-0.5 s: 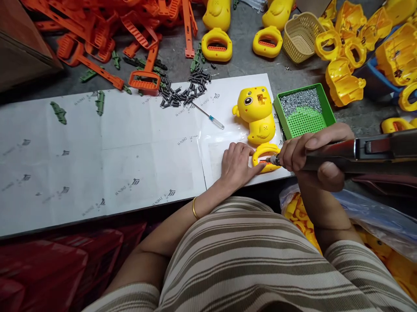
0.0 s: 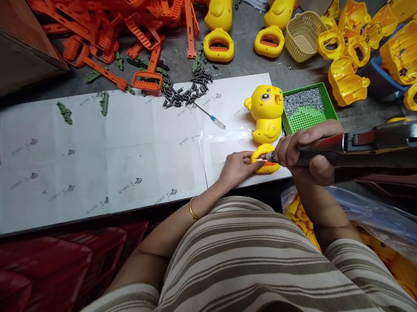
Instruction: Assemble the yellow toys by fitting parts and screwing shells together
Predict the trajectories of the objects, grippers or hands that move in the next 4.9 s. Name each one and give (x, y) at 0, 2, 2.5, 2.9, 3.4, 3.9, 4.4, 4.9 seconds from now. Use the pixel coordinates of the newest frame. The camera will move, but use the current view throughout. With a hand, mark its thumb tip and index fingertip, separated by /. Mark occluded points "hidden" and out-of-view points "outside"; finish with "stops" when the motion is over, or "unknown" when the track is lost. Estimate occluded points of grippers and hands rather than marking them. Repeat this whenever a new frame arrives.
grey electric screwdriver: (352, 147) (357, 151) (375, 129) (416, 119) (401, 138) outside outside outside
yellow duck toy with ring handle: (276, 16) (276, 16) (266, 54) (258, 83) (248, 119) (244, 141) (245, 138) (254, 155)
left hand: (264, 162)/(261, 161) (137, 173)/(151, 176) unknown
right hand: (310, 161)/(303, 146) (313, 183)/(293, 161) (352, 147)/(330, 130) (383, 130)/(362, 120) (399, 144)/(389, 125) (394, 117)/(391, 101) (398, 78)/(395, 76) (381, 67)/(373, 68)

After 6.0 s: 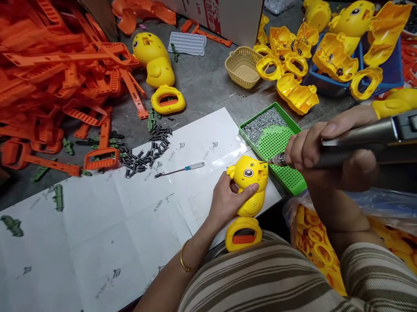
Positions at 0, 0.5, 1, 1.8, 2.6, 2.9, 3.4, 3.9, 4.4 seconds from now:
grey electric screwdriver: (365, 143) (353, 134) (392, 127) (365, 87) (400, 138) (385, 186) (384, 194) (393, 104) (356, 86)
right hand: (355, 155)/(335, 145) (289, 156)/(294, 150) (341, 145)/(331, 132) (318, 98)/(313, 95) (365, 148)/(347, 136) (354, 208)/(338, 185) (303, 204)/(305, 190) (330, 120)/(327, 114) (312, 98)/(307, 99)

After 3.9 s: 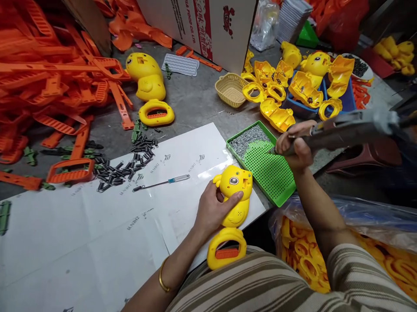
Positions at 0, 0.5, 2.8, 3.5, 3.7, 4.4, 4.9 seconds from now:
grey electric screwdriver: (339, 133) (316, 116) (344, 228) (312, 113) (313, 114) (327, 189) (320, 179)
yellow duck toy with ring handle: (233, 212) (234, 211) (234, 207) (235, 199) (236, 200) (235, 194) (235, 190)
right hand: (298, 142)/(296, 137) (285, 123)/(283, 122) (309, 269)/(278, 227) (279, 121)/(278, 119) (281, 122)/(278, 122) (309, 209)/(292, 191) (296, 195)/(285, 183)

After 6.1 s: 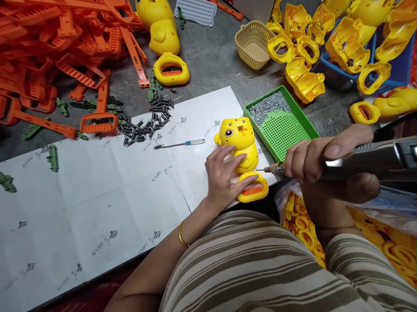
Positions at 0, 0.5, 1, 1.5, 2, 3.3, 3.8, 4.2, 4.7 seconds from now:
grey electric screwdriver: (365, 162) (352, 137) (350, 146) (351, 159) (348, 144) (384, 77) (362, 61) (391, 74) (319, 158)
left hand: (257, 175)/(246, 156) (251, 171)/(233, 150) (255, 175)/(256, 160) (258, 174)/(257, 172) (252, 170)/(228, 149) (252, 168)/(241, 163) (252, 167)/(240, 161) (254, 168)/(245, 158) (255, 168)/(247, 159)
right hand: (357, 179)/(336, 159) (333, 153)/(320, 139) (356, 162)/(335, 146) (351, 184)/(329, 163) (344, 151)/(323, 136) (330, 85)/(326, 84) (320, 72)/(314, 74) (353, 81)/(337, 84) (290, 181)/(276, 162)

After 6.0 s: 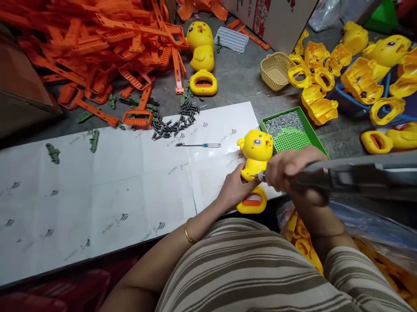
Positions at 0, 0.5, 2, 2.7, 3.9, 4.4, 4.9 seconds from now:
grey electric screwdriver: (342, 178) (391, 104) (370, 164) (394, 115) (356, 196) (346, 216) (356, 154)
yellow duck toy with ring handle: (254, 168) (250, 162) (251, 147) stops
left hand: (261, 179)/(252, 166) (258, 171)/(244, 158) (257, 159)/(246, 146) stops
right hand: (304, 203)/(290, 176) (341, 108)/(337, 106) (312, 173)/(311, 170) (345, 117)/(338, 117) (335, 207)/(322, 186) (289, 220)/(293, 208) unknown

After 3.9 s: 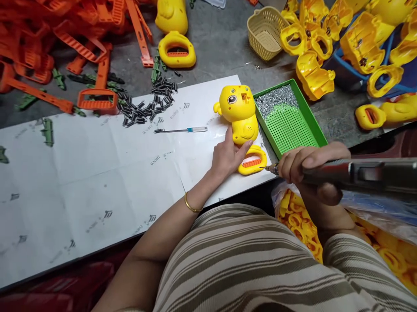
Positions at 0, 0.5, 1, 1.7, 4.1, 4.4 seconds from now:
grey electric screwdriver: (358, 173) (342, 195) (356, 126) (372, 53) hidden hidden
right hand: (333, 187)/(319, 165) (282, 204)/(285, 190) unknown

